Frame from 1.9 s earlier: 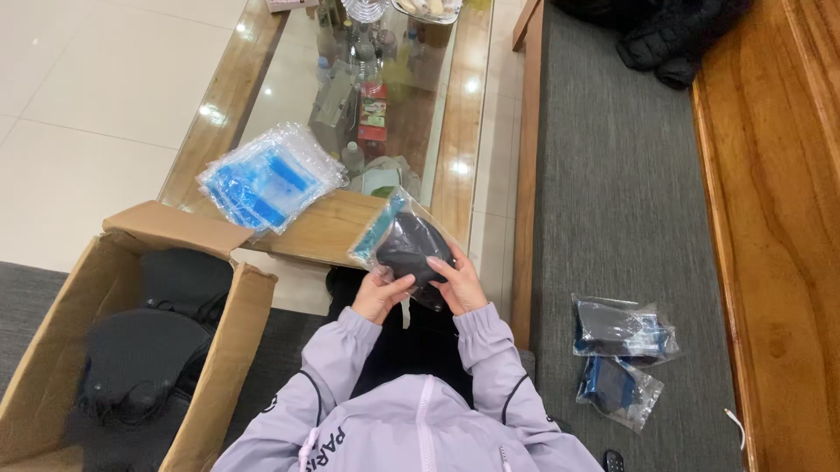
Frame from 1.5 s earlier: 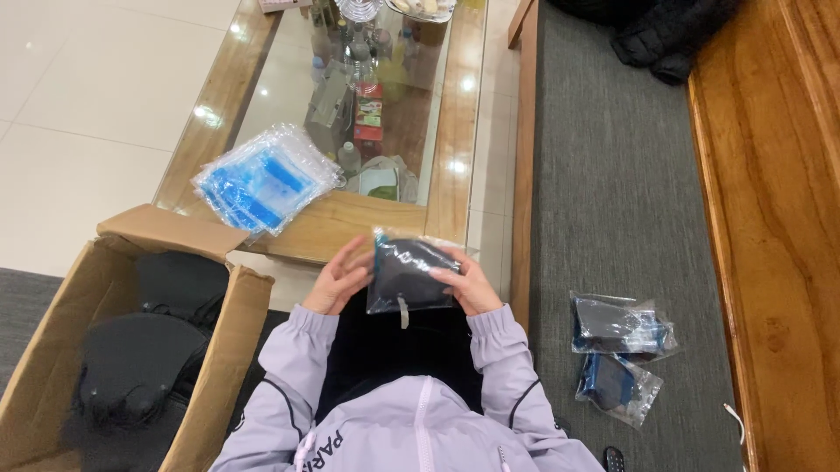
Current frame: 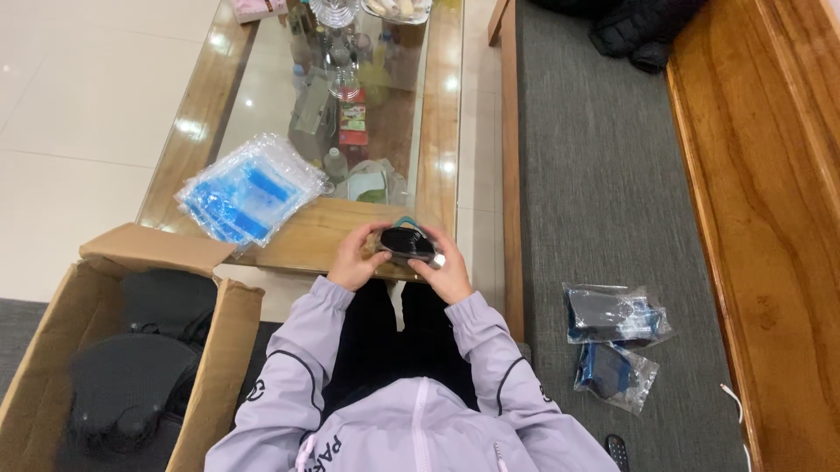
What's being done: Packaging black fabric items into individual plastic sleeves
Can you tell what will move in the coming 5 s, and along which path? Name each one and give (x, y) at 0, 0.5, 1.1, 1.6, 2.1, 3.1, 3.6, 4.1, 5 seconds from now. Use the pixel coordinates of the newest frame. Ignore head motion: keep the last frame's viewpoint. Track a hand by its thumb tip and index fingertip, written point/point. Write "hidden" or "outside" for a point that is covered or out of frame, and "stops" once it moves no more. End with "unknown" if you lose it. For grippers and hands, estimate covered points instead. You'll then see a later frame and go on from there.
black masks in clear plastic sleeve: (407, 243) (414, 247) (577, 352) (590, 363) stops
stack of black fabric masks: (131, 383) (131, 383) (131, 383) (131, 383) (131, 383) (131, 383) (91, 366) (99, 364) (380, 268)
left hand: (395, 255)/(390, 222) (387, 260)/(373, 226) (370, 291)/(370, 283) (372, 291)/(372, 281) (374, 290)/(373, 279) (62, 365)/(13, 357) (90, 354)/(18, 344) (114, 354)/(45, 341) (380, 278)/(378, 256)
right hand: (406, 262)/(422, 226) (414, 258)/(427, 237) (565, 348)/(586, 354) (579, 362)/(597, 371) (554, 323)/(571, 318) (389, 318)/(384, 313) (389, 318)/(383, 314) (390, 319)/(384, 314) (384, 281)/(378, 241)

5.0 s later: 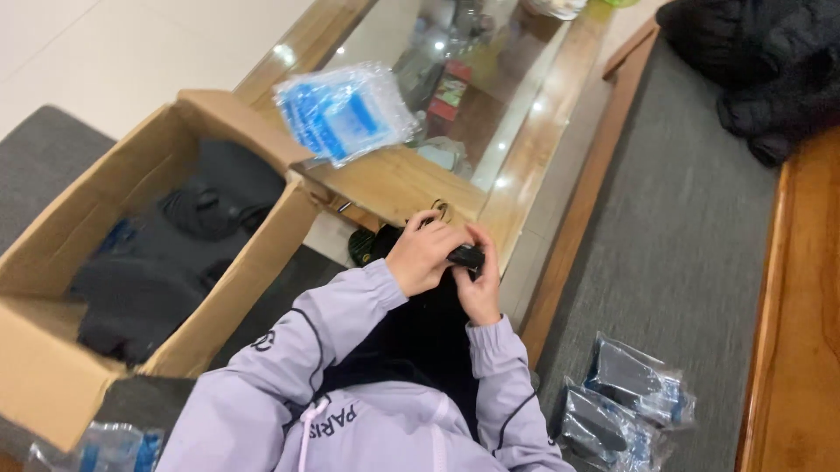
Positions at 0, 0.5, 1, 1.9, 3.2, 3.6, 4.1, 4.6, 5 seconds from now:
stack of black fabric masks: (459, 252) (470, 229) (470, 224) (418, 246) (407, 241) (410, 238) (415, 236) stops
left hand: (458, 261)/(470, 238) (463, 241)/(493, 203) (462, 247)/(473, 201) (432, 259)/(420, 243) (419, 262)/(415, 245) (422, 262)/(419, 246) (426, 257)/(425, 242) (426, 259)/(422, 240) (432, 263)/(423, 241)
right hand: (458, 265)/(472, 225) (469, 249)/(485, 227) (473, 243)/(484, 232) (444, 265)/(467, 240) (492, 245)/(497, 245) (487, 250)/(502, 232) (484, 252)/(493, 239) (442, 258)/(462, 235) (443, 247)/(459, 220)

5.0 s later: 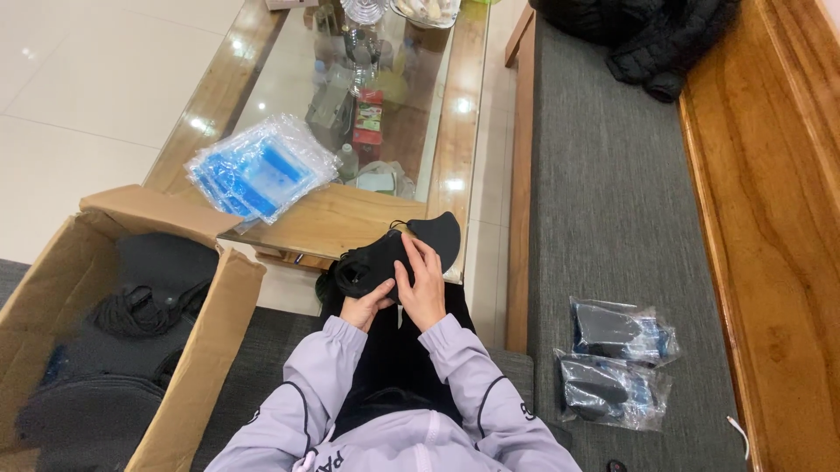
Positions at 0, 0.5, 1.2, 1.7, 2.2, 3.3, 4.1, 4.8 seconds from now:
black fabric mask: hidden hidden (395, 246) (442, 237) stops
left hand: (396, 280)/(383, 262) (395, 280)/(382, 263) (392, 279)/(381, 262) (378, 276)/(380, 271) (383, 273)/(382, 266) (385, 275)/(381, 262) (399, 282)/(382, 263) (391, 278)/(382, 261)
right hand: (397, 262)/(403, 233) (398, 263)/(404, 261) (410, 269)/(409, 262) (451, 253)/(456, 251) (442, 255)/(457, 236) (440, 256)/(445, 240) (393, 252)/(387, 237) (403, 277)/(400, 269)

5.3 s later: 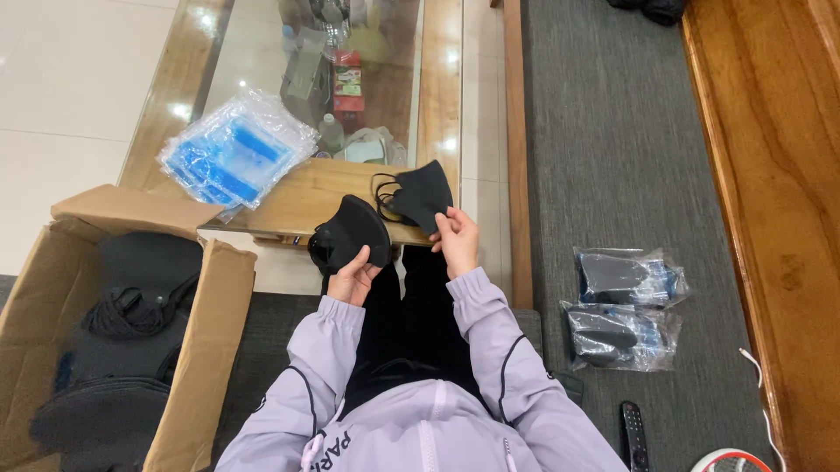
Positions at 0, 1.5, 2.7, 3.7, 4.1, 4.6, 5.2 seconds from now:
stack of black fabric masks: (352, 235) (357, 233) (367, 247) (356, 246) (354, 234) stops
black fabric mask: hidden hidden hidden (343, 226) (415, 199) (414, 203) (416, 206)
left hand: (366, 249)/(373, 244) (375, 245)/(370, 235) (394, 254)/(381, 237) (380, 247)/(373, 235) (367, 244)/(374, 242) (374, 247)/(372, 236) (378, 246)/(372, 237)
right hand: (440, 215)/(440, 210) (431, 219)/(436, 203) (381, 223)/(375, 202) (395, 240)/(391, 232) (440, 217)/(441, 212) (444, 214)/(451, 204) (440, 217)/(443, 201)

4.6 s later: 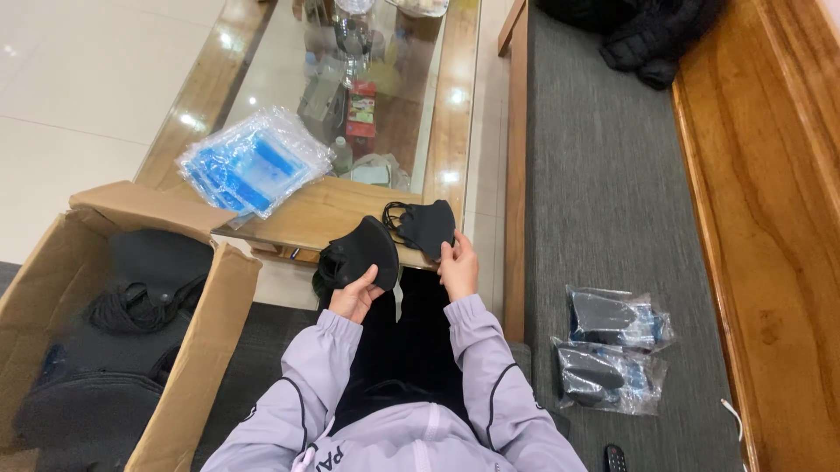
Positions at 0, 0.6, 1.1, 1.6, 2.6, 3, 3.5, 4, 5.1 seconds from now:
black fabric mask: hidden hidden hidden hidden hidden (382, 241) (415, 227) (434, 228) (428, 227)
right hand: (446, 243)/(453, 233) (441, 245)/(445, 230) (441, 244)/(445, 230) (403, 251)/(404, 235) (392, 256)/(395, 244) (388, 268)/(387, 260) (428, 247)/(430, 244) (445, 241)/(456, 234) (428, 248)/(431, 224)

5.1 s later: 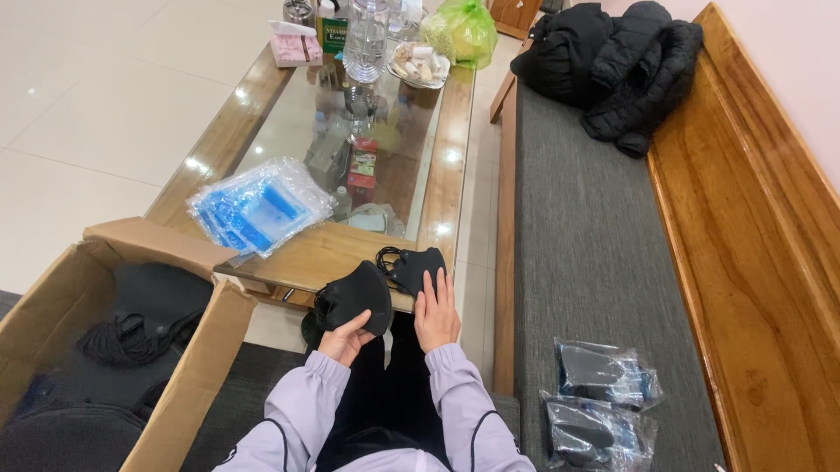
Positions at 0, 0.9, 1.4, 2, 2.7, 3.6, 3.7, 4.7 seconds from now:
black fabric mask: hidden hidden hidden (372, 283) (423, 275) stops
right hand: (421, 294)/(424, 271) (385, 289)/(385, 268) (383, 299)/(385, 294) (393, 304)/(393, 297) (436, 291)/(443, 286) (386, 300)/(399, 273) (387, 298)/(399, 271) (386, 304)/(391, 291)

